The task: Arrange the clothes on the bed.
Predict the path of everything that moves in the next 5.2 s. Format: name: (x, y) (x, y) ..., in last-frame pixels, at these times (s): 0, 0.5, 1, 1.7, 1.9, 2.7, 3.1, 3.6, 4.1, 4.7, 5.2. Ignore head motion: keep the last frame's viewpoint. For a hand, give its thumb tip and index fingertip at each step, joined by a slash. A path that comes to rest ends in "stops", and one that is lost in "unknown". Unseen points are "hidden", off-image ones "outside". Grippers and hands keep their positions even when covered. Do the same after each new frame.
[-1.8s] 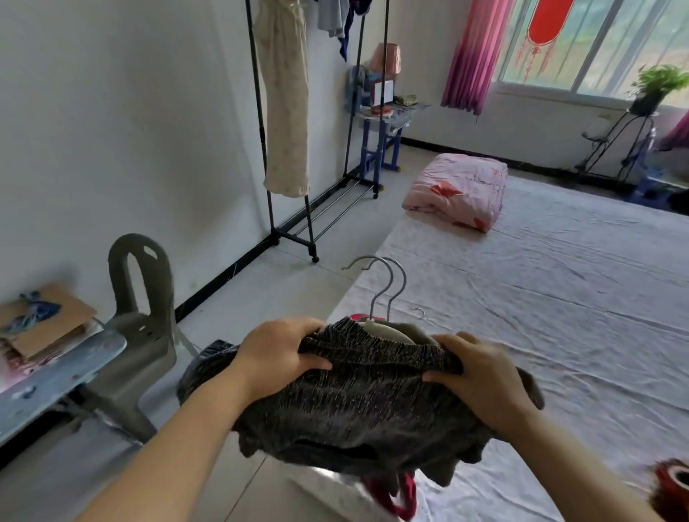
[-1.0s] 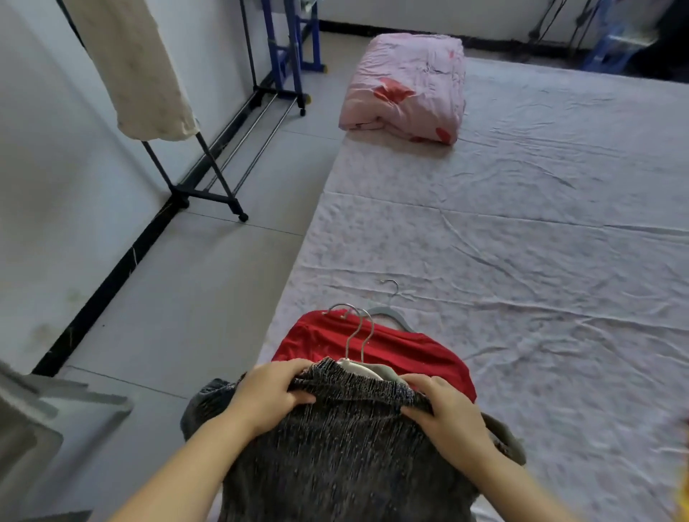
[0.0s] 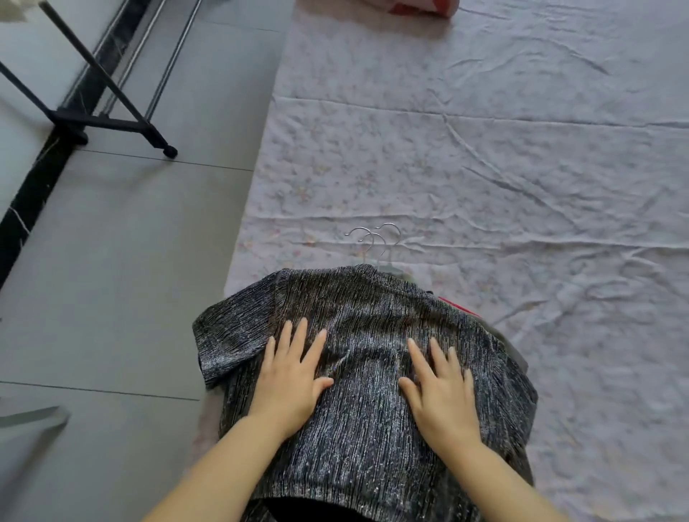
dark glittery top on a hanger: (361, 398) (392, 423) stops
left hand: (332, 369)/(321, 321) (360, 464)/(354, 386) outside unknown
right hand: (400, 371)/(411, 334) (459, 496)/(467, 434) outside unknown

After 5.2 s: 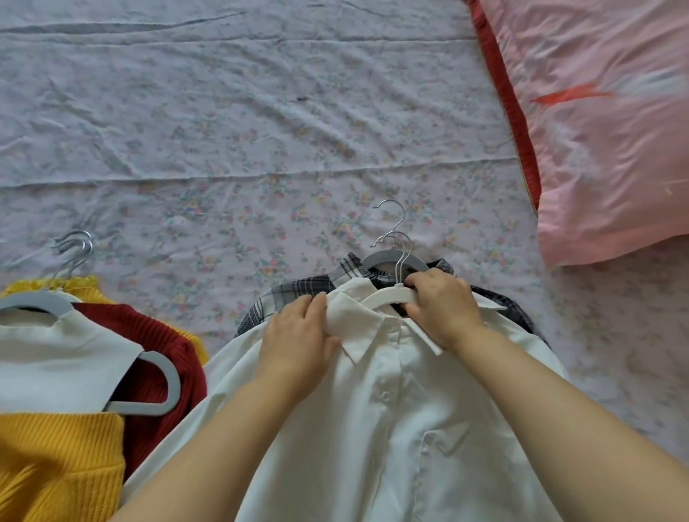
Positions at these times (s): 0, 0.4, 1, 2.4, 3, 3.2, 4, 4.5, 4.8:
bunch of white and plaid shirts on hangers: (388, 414) (386, 391) (397, 409) hidden hidden hidden hidden hidden hidden
left hand: (337, 327)/(322, 282) (330, 299)/(318, 259) (347, 316)/(334, 290) unknown
right hand: (401, 296)/(405, 278) (400, 267)/(401, 243) (399, 284)/(421, 266) unknown

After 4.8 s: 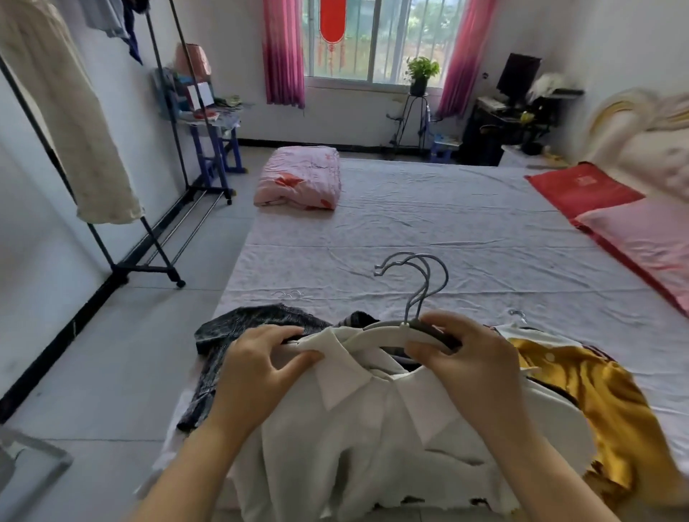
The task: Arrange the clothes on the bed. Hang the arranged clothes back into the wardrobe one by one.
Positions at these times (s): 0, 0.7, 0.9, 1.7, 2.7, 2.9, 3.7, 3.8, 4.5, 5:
dark glittery top on a hanger: (237, 334) (237, 334) (237, 334) (237, 334) (237, 334) (237, 334) (262, 328) (261, 324) (205, 226) (115, 150)
bunch of white and plaid shirts on hangers: (382, 441) (414, 424) (417, 410) (384, 432) (408, 422) (408, 422) (408, 422) (408, 422) (408, 422) hidden
left hand: (320, 352)/(306, 329) (365, 305)/(351, 296) (385, 290)/(372, 284) (368, 317)/(359, 310) (278, 325)/(274, 316) (268, 320)/(265, 312) (268, 317)/(267, 309) (267, 315)/(265, 306) (220, 238)/(220, 234) (114, 160)/(95, 152)
right hand: (403, 348)/(408, 327) (430, 302)/(432, 284) (435, 281)/(433, 265) (398, 310)/(396, 304) (312, 330)/(312, 325) (294, 325)/(295, 322) (276, 299)/(280, 304) (274, 298)/(277, 301) (234, 222)/(233, 217) (132, 117)/(128, 113)

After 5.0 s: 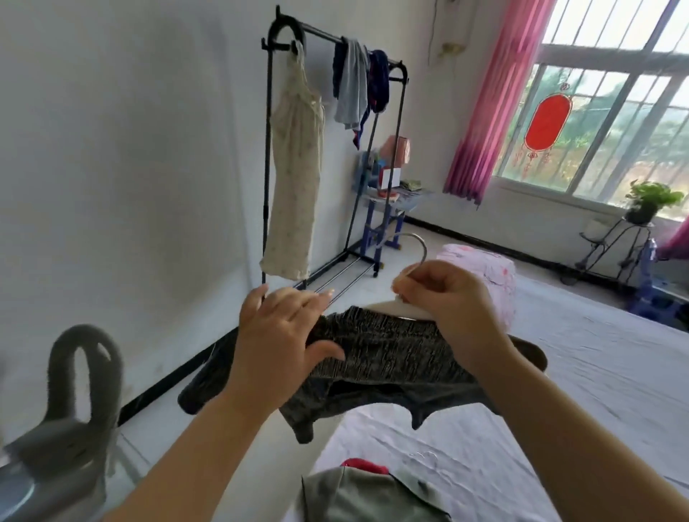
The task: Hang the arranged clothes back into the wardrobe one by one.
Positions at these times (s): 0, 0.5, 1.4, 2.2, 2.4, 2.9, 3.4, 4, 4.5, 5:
dark glittery top on a hanger: (371, 366) (203, 521) hidden hidden hidden hidden hidden hidden hidden hidden
left hand: (346, 336)/(323, 300) (134, 460)/(109, 420) unknown
right hand: (392, 285)/(393, 285) (223, 375)/(211, 358) unknown

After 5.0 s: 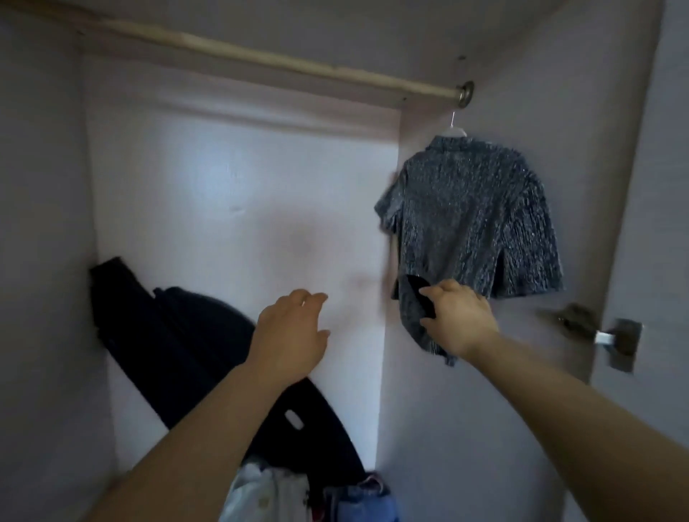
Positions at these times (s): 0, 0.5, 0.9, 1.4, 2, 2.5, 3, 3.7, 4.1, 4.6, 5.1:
left hand: (331, 320)/(326, 282) outside unknown
right hand: (421, 315)/(421, 285) outside unknown

